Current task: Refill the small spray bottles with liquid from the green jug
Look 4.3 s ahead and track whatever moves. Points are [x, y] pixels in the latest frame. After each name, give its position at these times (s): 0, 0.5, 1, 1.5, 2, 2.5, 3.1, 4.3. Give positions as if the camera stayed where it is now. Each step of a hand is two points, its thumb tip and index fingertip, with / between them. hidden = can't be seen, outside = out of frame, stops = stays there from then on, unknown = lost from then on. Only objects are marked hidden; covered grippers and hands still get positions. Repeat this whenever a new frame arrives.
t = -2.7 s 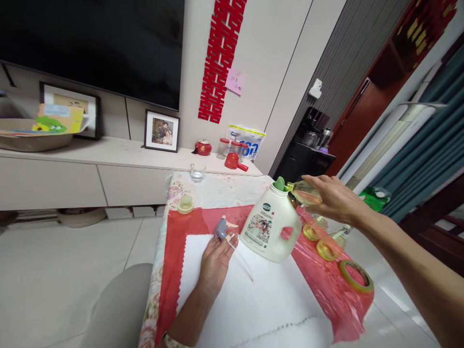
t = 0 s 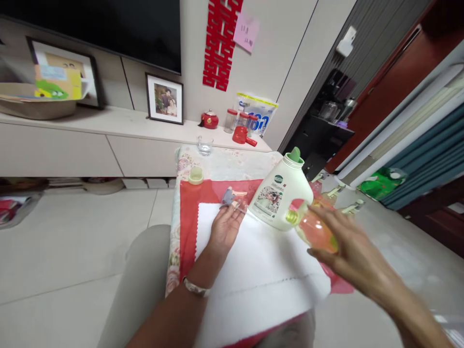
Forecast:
smooth yellow spray bottle: [314, 229] [291, 251] [282, 244] [280, 246] [278, 247] [279, 248] [270, 253] [263, 243]
gray and pink spray head: [229, 197] [236, 199] [255, 208] [256, 209] [248, 204] [257, 210] [259, 209] [248, 204]
left hand: [234, 205]/[231, 203] [241, 208]/[239, 205] [263, 221]/[259, 211] [264, 222]/[261, 214] [257, 216]/[252, 207] [263, 223]/[260, 212] [263, 223]/[260, 215] [253, 214]/[251, 210]
right hand: [312, 240]/[309, 205] [290, 263]/[291, 231] [275, 254]/[285, 224] [273, 254]/[285, 227] [273, 256]/[283, 229] [273, 255]/[286, 229] [278, 248]/[275, 230] [275, 248]/[268, 234]

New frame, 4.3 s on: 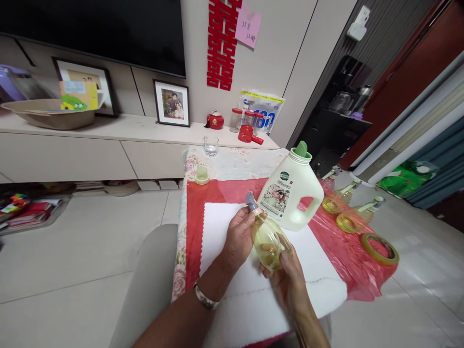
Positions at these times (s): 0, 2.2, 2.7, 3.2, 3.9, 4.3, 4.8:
smooth yellow spray bottle: [270, 244] [227, 183] stops
gray and pink spray head: [252, 203] [231, 160] stops
ribbed yellow spray bottle: [352, 220] [352, 220] [355, 219] [354, 249] [289, 281] [284, 268] [279, 264]
gray and pale green spray head: [374, 204] [374, 204] [376, 204] [421, 220] [331, 231] [296, 215] [279, 213]
left hand: [258, 213]/[256, 209] [246, 217]/[236, 198] [263, 244]/[268, 230] [283, 241]/[289, 237] [301, 245]/[303, 237] [287, 234]/[293, 227] [276, 231]/[281, 220]
right hand: [283, 250]/[276, 233] [361, 225]/[368, 226] [353, 215]/[357, 215] [347, 260]/[346, 229] [308, 302]/[280, 247] [294, 288]/[281, 240] [287, 280]/[279, 238]

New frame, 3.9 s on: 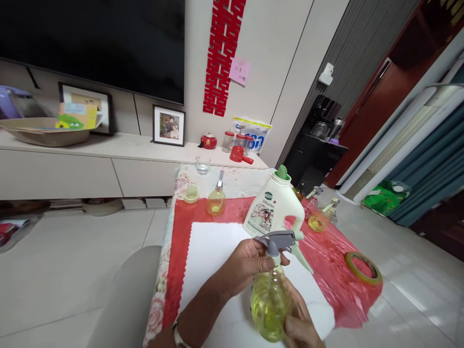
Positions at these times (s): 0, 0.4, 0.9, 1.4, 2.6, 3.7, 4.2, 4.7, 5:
ribbed yellow spray bottle: [270, 303] [267, 289] [262, 285] [260, 286] [289, 291] [316, 187] [314, 179] [313, 175] [311, 173]
gray and pale green spray head: [278, 242] [262, 232] [253, 231] [250, 233] [221, 216] [234, 219] stops
left hand: [279, 262]/[284, 255] [267, 252]/[275, 245] [259, 250]/[265, 239] [256, 253]/[262, 243] [224, 220]/[228, 216] [242, 230]/[245, 225] stops
right hand: [290, 325]/[266, 267] [277, 311]/[267, 260] [271, 303]/[265, 258] [270, 305]/[262, 257] [287, 303]/[294, 268] [310, 197]/[317, 173] [315, 191]/[313, 165] [320, 188]/[309, 163] [323, 184]/[307, 159]

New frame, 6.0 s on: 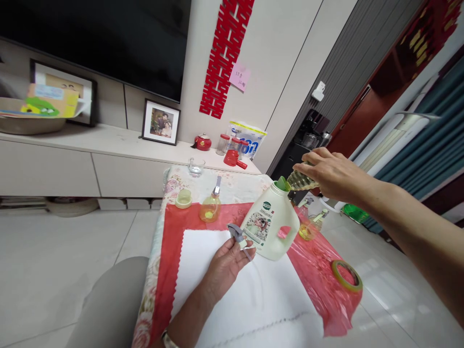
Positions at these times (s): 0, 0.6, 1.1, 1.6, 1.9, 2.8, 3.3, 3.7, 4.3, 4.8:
ribbed yellow spray bottle: [303, 180] [299, 177] [299, 177] [324, 243] [305, 304] [271, 286] [266, 290] [262, 285] [258, 279] [259, 277]
gray and pale green spray head: [236, 233] [236, 233] [237, 233] [227, 230] [218, 225] [244, 240] [245, 239] [240, 238] [233, 234] [233, 233]
left hand: [241, 243]/[243, 239] [241, 243]/[244, 239] [242, 243]/[243, 239] [232, 235]/[232, 233] [223, 230]/[225, 227] [251, 252]/[255, 245] [250, 253]/[253, 247] [245, 247]/[247, 242] [240, 242]/[241, 239] [239, 241]/[240, 239]
right hand: [316, 180]/[297, 171] [313, 177]/[293, 171] [314, 178]/[293, 171] [317, 255]/[316, 219] [300, 320]/[302, 278] [263, 299]/[273, 262] [264, 301]/[271, 265] [280, 285]/[271, 265] [274, 290]/[273, 261] [267, 297]/[274, 263]

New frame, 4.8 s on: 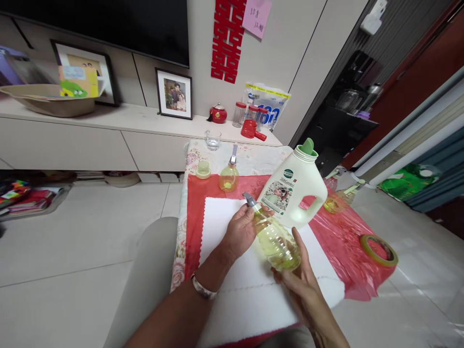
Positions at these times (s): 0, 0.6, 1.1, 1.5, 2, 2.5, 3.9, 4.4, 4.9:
ribbed yellow spray bottle: [277, 242] [278, 238] [272, 243] [274, 239] [270, 226] [252, 207] [245, 179] stops
gray and pale green spray head: [250, 200] [249, 200] [251, 200] [247, 199] [254, 183] [260, 189] [253, 160] stops
left hand: [256, 208]/[258, 206] [256, 207]/[257, 204] [256, 207]/[257, 206] [255, 206]/[256, 203] [275, 228]/[271, 208] unknown
right hand: [285, 259]/[294, 230] [288, 251]/[295, 233] [290, 247]/[278, 240] [282, 255]/[289, 233] [281, 243]/[269, 233] [245, 214]/[255, 198] [243, 171]/[249, 167] [306, 216]/[312, 210] [338, 200]/[343, 200]

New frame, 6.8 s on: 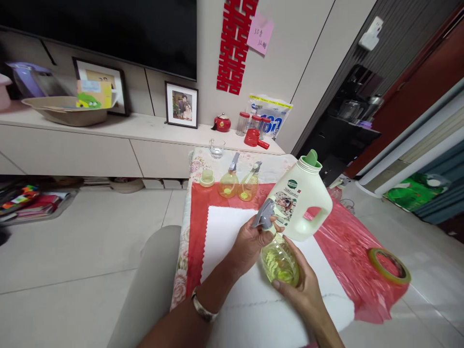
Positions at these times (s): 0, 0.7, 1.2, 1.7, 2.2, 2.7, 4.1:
ribbed yellow spray bottle: [279, 263] [280, 262] [316, 276] [362, 215] [356, 182] [353, 176] [354, 169]
gray and pale green spray head: [265, 215] [257, 209] [238, 203] [254, 210] [256, 211] stops
left hand: [274, 233]/[273, 221] [265, 223]/[267, 212] [244, 207]/[243, 201] [263, 217]/[261, 215] [264, 218]/[263, 214] stops
right hand: [276, 277]/[285, 238] [275, 279]/[284, 239] [319, 290]/[321, 254] [355, 226]/[367, 196] [349, 193]/[355, 165] [351, 188]/[351, 160] [364, 181]/[349, 151]

